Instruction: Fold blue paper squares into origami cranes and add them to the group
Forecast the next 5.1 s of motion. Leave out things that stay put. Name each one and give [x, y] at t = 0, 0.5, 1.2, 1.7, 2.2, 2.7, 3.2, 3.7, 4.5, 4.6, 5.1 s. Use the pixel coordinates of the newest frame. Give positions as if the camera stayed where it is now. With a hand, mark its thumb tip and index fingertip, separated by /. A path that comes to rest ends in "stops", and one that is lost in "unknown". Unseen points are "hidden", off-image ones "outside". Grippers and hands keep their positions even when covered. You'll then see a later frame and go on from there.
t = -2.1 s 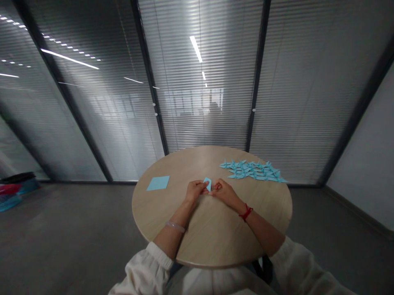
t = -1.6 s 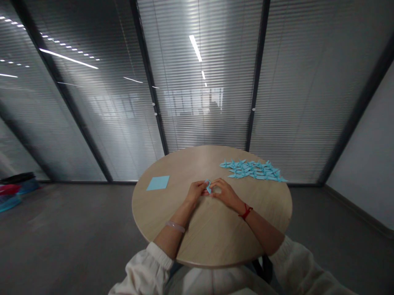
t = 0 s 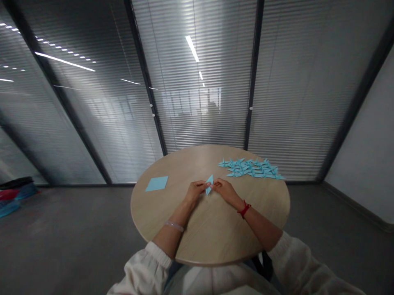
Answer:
left hand: [211, 183]/[211, 186] [211, 185]/[210, 186] [209, 183]/[211, 185] [205, 179]/[209, 182] [210, 187]/[208, 180] [213, 191]/[212, 184] [211, 189]/[209, 183] [205, 181]/[205, 178] [211, 184]/[208, 178] stops
right hand: [210, 185]/[212, 187] [211, 186]/[213, 189] [212, 184]/[213, 189] [214, 183]/[211, 183] [216, 184]/[209, 178] [217, 185]/[209, 176] [215, 185]/[209, 179] [218, 186]/[210, 176] [212, 184]/[212, 187] stops

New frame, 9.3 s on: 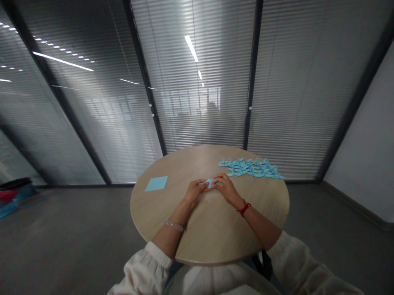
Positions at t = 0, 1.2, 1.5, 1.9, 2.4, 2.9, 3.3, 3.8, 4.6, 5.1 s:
right hand: [213, 184]/[212, 185] [215, 184]/[213, 184] [214, 184]/[214, 183] [211, 187]/[215, 175] [214, 186]/[215, 174] [216, 182]/[215, 174] [214, 182]/[210, 179] [213, 182]/[208, 179] [213, 183]/[212, 183] [213, 183]/[208, 183]

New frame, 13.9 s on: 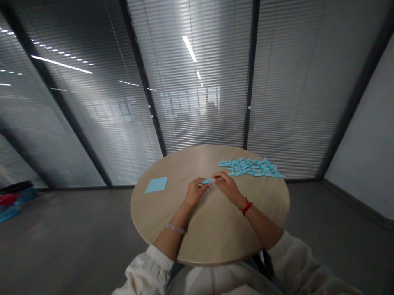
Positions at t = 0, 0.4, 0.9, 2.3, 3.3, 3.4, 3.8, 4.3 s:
left hand: [211, 184]/[210, 183] [212, 186]/[212, 185] [212, 182]/[212, 184] [209, 181]/[210, 181] [210, 181]/[211, 183] [209, 181]/[210, 183] [208, 180]/[210, 182] [211, 184]/[206, 174]

